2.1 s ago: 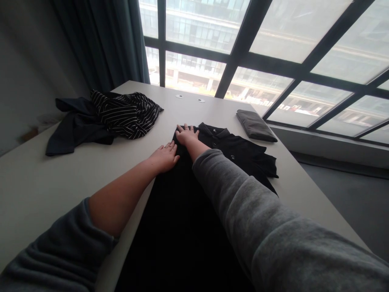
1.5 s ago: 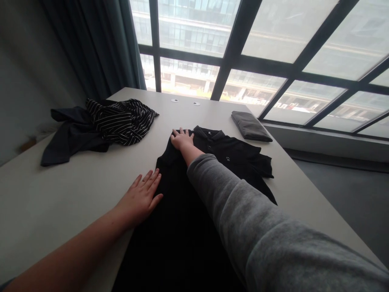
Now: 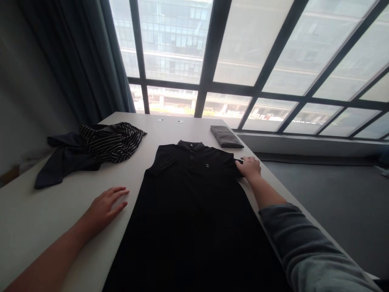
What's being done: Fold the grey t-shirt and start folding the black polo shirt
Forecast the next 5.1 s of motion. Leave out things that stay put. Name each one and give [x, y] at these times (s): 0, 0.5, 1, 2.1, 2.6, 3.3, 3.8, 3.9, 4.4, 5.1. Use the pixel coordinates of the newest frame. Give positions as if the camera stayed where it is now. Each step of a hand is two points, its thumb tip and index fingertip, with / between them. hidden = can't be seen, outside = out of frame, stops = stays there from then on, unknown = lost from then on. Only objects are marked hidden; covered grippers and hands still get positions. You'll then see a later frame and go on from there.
black polo shirt: [190, 207] [187, 206] [195, 206] [200, 207] [198, 204] [191, 202] [191, 203] [191, 203] [197, 201] [190, 204]
left hand: [125, 201]/[129, 192] [120, 194]/[123, 190] [226, 171]/[224, 167] [230, 159]/[228, 156] [220, 160]/[219, 154] [220, 159]/[217, 153] [218, 158]/[217, 153] [216, 156]/[217, 153] [211, 146]/[213, 148] [212, 160]/[209, 158]
right hand: [236, 161]/[240, 159] [236, 164]/[238, 163] [240, 166]/[238, 164] [243, 166]/[242, 164] [224, 165]/[224, 159] [235, 168]/[245, 165] [240, 164]/[241, 155] [240, 162]/[241, 151] [228, 160]/[225, 152] [234, 182]/[228, 172]

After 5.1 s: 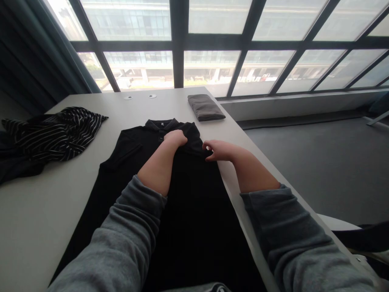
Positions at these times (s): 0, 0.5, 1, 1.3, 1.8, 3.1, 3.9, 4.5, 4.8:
left hand: [186, 140]/[184, 138] [194, 130]/[193, 129] [186, 135]/[186, 134] [183, 138]/[183, 137] [199, 134]/[198, 129] [206, 161]/[206, 150] [204, 161]/[205, 156] [203, 140]/[200, 132] [203, 140]/[199, 133]
right hand: [209, 161]/[203, 151] [210, 155]/[208, 152] [213, 156]/[211, 156] [213, 157]/[212, 157] [211, 156]/[210, 153] [215, 156]/[212, 155] [215, 163]/[210, 160] [209, 163]/[206, 160] [210, 162]/[209, 162]

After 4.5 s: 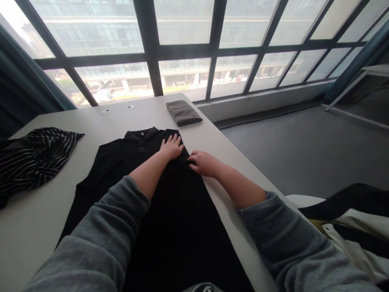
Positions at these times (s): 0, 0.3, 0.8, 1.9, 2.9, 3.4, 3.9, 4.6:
black polo shirt: [152, 199] [153, 201] [154, 204] [154, 204] [150, 213] [141, 213] [150, 209] [166, 204]
left hand: [183, 144]/[180, 137] [184, 144]/[180, 137] [136, 181]/[135, 166] [63, 280]/[73, 246] outside outside outside outside
right hand: [190, 165]/[187, 163] [190, 164]/[191, 164] [184, 174]/[179, 159] [210, 223]/[198, 202] [142, 210]/[141, 209] unknown

